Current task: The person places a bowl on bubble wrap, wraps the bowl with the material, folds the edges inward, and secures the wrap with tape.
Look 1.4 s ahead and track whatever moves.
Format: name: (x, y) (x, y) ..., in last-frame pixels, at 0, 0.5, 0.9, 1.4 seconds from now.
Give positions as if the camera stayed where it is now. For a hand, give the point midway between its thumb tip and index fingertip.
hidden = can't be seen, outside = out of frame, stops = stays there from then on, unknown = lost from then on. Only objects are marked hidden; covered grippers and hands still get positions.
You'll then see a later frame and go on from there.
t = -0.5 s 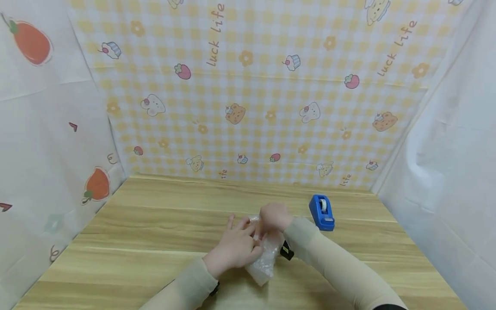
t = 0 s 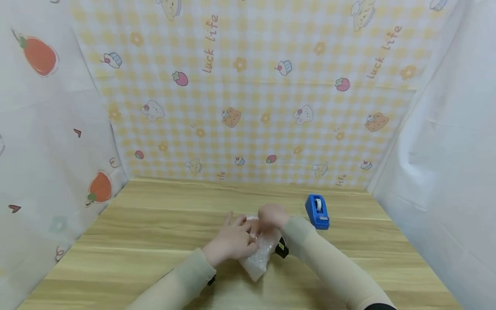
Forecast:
bubble-wrapped bowl: (257, 248) (252, 241) (251, 237) (250, 237)
left hand: (253, 246) (249, 242) (249, 237) (232, 206)
right hand: (259, 230) (264, 233) (264, 235) (283, 213)

